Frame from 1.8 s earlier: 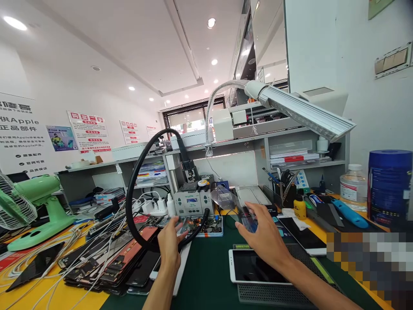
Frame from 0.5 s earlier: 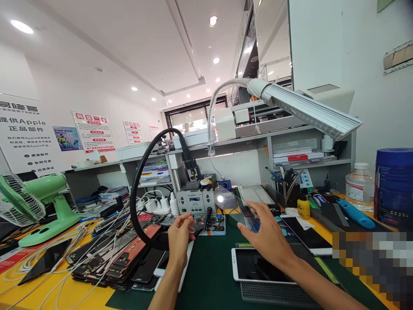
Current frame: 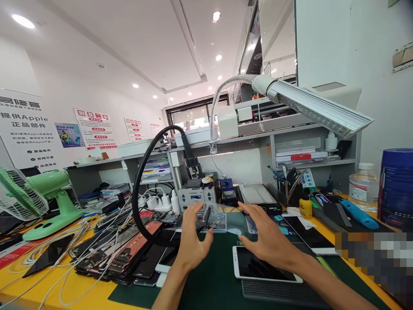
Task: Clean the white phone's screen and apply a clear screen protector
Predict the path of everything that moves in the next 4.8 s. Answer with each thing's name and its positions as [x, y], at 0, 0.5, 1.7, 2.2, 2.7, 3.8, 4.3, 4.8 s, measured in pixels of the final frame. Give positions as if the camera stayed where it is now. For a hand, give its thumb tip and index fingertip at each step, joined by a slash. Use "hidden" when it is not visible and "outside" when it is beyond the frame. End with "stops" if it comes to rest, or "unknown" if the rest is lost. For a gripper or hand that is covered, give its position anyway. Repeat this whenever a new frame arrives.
clear screen protector: [230, 224] [237, 231] [238, 237] [240, 237] [239, 231] hidden hidden [254, 235]
left hand: [210, 227]/[204, 205] [223, 247]/[222, 217] [233, 253]/[226, 228] [225, 248]/[224, 227] [217, 235]/[221, 223] unknown
right hand: [243, 234]/[238, 203] [249, 244]/[237, 208] [256, 256]/[242, 231] [250, 249]/[242, 229] [252, 236]/[244, 224] [280, 242]/[266, 225] [289, 238]/[274, 220] [290, 242]/[278, 230]

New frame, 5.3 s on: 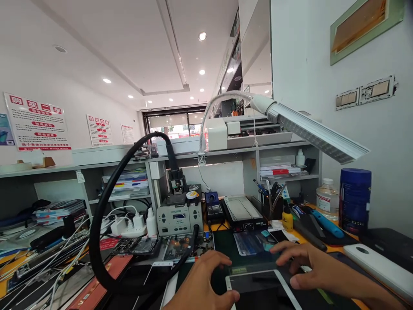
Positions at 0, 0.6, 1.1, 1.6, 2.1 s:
clear screen protector: [258, 277] [261, 285] [261, 289] [261, 291] [262, 292]
left hand: [234, 296]/[232, 266] [231, 302]/[233, 270] outside/[231, 267] outside/[231, 269] outside/[230, 270]
right hand: [293, 278]/[279, 264] [293, 291]/[279, 274] [293, 295]/[279, 276] [296, 302]/[279, 278] [299, 306]/[278, 277]

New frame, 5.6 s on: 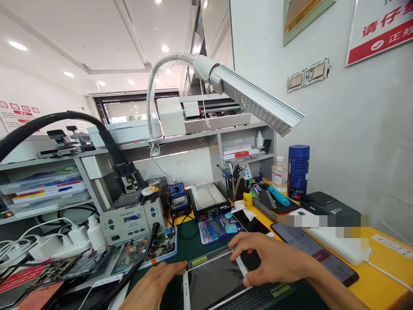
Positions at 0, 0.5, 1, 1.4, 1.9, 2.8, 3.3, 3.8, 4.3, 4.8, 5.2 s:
right hand: [252, 293]/[233, 261] [253, 292]/[233, 260] [249, 291]/[232, 262] [246, 285]/[233, 262] stops

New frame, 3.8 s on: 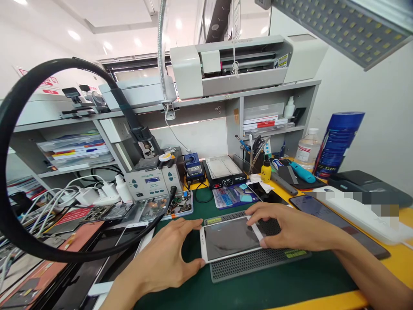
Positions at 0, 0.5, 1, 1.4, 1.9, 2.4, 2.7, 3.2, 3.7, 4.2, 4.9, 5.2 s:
left hand: [200, 260]/[201, 223] [194, 257]/[202, 225] [190, 250]/[205, 232] [189, 248]/[206, 238] [190, 248]/[205, 240] [191, 249]/[207, 240] [192, 249]/[209, 240] [192, 249]/[208, 240] [188, 249]/[206, 241] [184, 246]/[206, 244] unknown
right hand: [263, 246]/[250, 227] [263, 246]/[250, 227] [263, 246]/[250, 228] [264, 246]/[250, 227] [265, 247]/[250, 227] [267, 250]/[250, 226] [268, 252]/[250, 224] [264, 241]/[248, 215] [258, 205]/[252, 206] [257, 204]/[251, 206] [260, 207]/[253, 207] [261, 208]/[253, 206]

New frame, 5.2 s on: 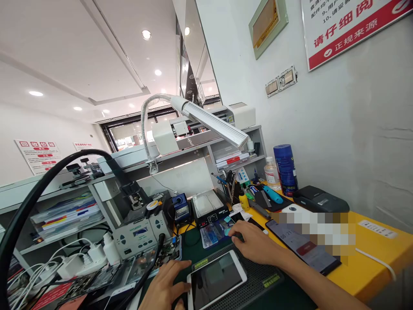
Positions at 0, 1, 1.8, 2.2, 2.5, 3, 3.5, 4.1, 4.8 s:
left hand: [172, 304]/[191, 292] [200, 302]/[215, 285] [221, 292]/[236, 270] [228, 293]/[240, 273] [235, 293]/[243, 273] [241, 304]/[246, 276] [208, 307]/[222, 288] outside/[191, 309] [197, 296]/[208, 275]

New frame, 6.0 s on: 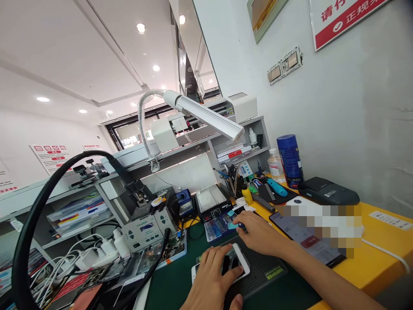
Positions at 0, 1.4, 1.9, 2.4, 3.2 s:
right hand: [239, 227]/[233, 224] [236, 230]/[233, 231] [231, 235]/[229, 239] [220, 234]/[222, 239] [219, 233]/[218, 239]

